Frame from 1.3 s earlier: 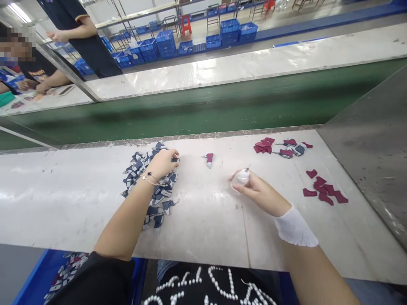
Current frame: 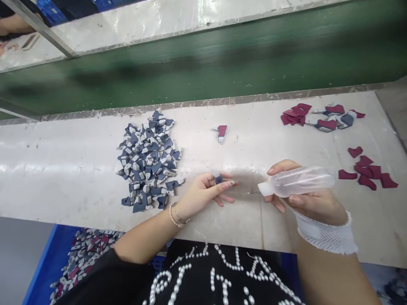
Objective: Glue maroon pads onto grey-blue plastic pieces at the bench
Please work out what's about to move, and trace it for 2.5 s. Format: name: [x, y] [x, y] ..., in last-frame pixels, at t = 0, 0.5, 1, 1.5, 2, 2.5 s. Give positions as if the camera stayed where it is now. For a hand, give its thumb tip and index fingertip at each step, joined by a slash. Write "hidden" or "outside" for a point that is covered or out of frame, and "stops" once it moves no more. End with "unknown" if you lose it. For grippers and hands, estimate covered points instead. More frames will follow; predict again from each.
clear glue bottle with needle tip: [298, 182] [292, 204] [290, 222] [287, 221] [284, 226] [283, 228]
grey-blue plastic piece: [221, 180] [232, 201] stops
left hand: [233, 184]/[232, 181] [245, 224]/[234, 195] stops
right hand: [290, 197]/[269, 176] [259, 210]/[262, 191] [252, 215]/[262, 208] [251, 216]/[262, 207] [250, 217]/[258, 207] [247, 221]/[257, 212]

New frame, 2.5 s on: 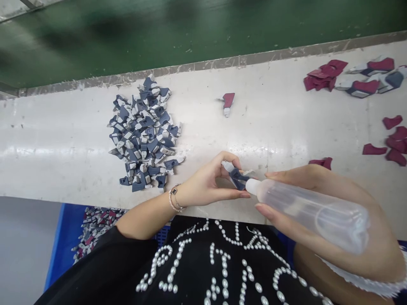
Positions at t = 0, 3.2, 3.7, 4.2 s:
clear glue bottle with needle tip: [309, 211] hidden hidden [355, 152]
grey-blue plastic piece: [237, 176] [235, 174] [237, 178] [229, 174]
left hand: [251, 203]/[239, 171] [244, 194]/[238, 169] [246, 198]/[240, 173] [240, 201]/[226, 168]

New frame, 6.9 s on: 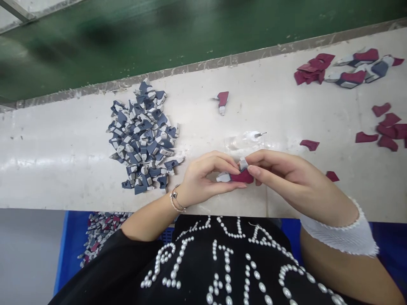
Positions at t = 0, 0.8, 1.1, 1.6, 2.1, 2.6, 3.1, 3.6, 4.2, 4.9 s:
grey-blue plastic piece: [237, 174] [238, 176] [238, 178] [238, 179] [235, 173] [237, 171] [236, 171] [237, 174] [217, 170] [233, 81]
maroon pad: [242, 177] [242, 180] [242, 182] [242, 182] [238, 176] [239, 177] [238, 176] [238, 180] [218, 170] [231, 79]
left hand: [247, 192]/[239, 176] [248, 197]/[240, 179] [249, 200]/[240, 180] [246, 197]/[242, 181] [243, 191]/[238, 174] [244, 182]/[236, 171] [244, 182]/[234, 172] [246, 185]/[239, 184] [231, 172]/[218, 166] [173, 140]/[172, 134]
right hand: [247, 167]/[240, 175] [251, 173]/[250, 181] [249, 175]/[248, 182] [250, 174]/[253, 183] [246, 180]/[240, 172] [250, 179]/[239, 174] [250, 177]/[237, 170] [249, 180]/[236, 175] [276, 173]/[261, 170] [239, 147]/[237, 137]

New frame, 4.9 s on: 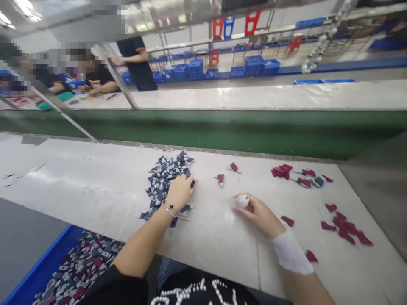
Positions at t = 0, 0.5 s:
clear glue bottle with needle tip: [240, 202] [279, 217]
grey-blue plastic piece: [192, 183] [221, 208]
left hand: [192, 189]/[192, 185] [227, 217]/[222, 204]
right hand: [236, 206]/[236, 200] [273, 222]/[268, 209]

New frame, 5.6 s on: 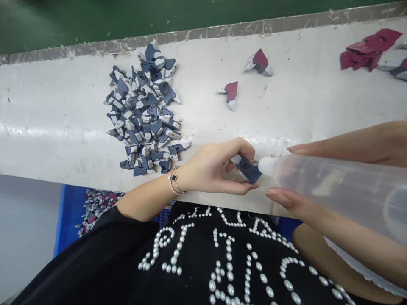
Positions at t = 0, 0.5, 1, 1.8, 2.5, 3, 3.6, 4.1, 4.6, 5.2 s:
clear glue bottle with needle tip: hidden hidden outside [273, 130] stops
grey-blue plastic piece: [247, 169] [246, 164] [241, 156] [203, 160] [242, 154] [249, 163] [256, 175] [254, 171] [254, 171] [258, 178]
maroon pad: hidden [339, 142] [339, 142] [339, 142] [321, 160] [317, 201] [294, 204] [263, 186] [264, 178] [267, 185]
left hand: [260, 195]/[249, 165] [257, 183]/[247, 161] [254, 182]/[238, 150] [166, 182]/[205, 162] [254, 179]/[236, 153] [259, 183]/[251, 161] [268, 188]/[256, 174] [264, 186]/[254, 172] [266, 186]/[257, 174] [268, 196]/[260, 182]

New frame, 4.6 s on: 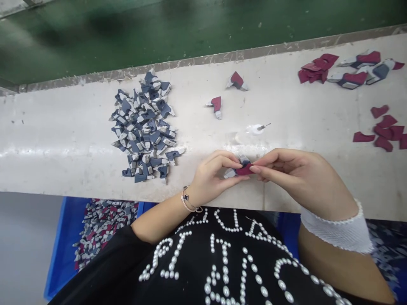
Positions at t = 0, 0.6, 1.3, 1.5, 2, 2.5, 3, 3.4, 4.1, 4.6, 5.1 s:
grey-blue plastic piece: [238, 167] [241, 172] [243, 175] [243, 175] [243, 174] [241, 172] [244, 167] [241, 171] [245, 176] [244, 177] [245, 183]
maroon pad: [244, 170] [246, 175] [248, 179] [247, 178] [245, 179] [242, 175] [244, 173] [242, 177] hidden hidden hidden
left hand: [250, 180]/[241, 169] [252, 187]/[243, 175] [252, 193]/[245, 178] [252, 192]/[245, 178] [250, 188]/[244, 182] [250, 188]/[241, 176] [249, 182]/[240, 170] [248, 184]/[235, 172] [252, 188]/[244, 180] [254, 191]/[241, 183] [257, 197]/[244, 187]
right hand: [249, 167]/[251, 170] [248, 166]/[241, 169] [254, 173]/[249, 177] [252, 171]/[249, 179] [248, 170]/[248, 179] [248, 175]/[242, 171] [252, 175]/[239, 165] [251, 179]/[233, 167] [251, 184]/[234, 171] [248, 185]/[234, 175] [250, 190]/[234, 179]

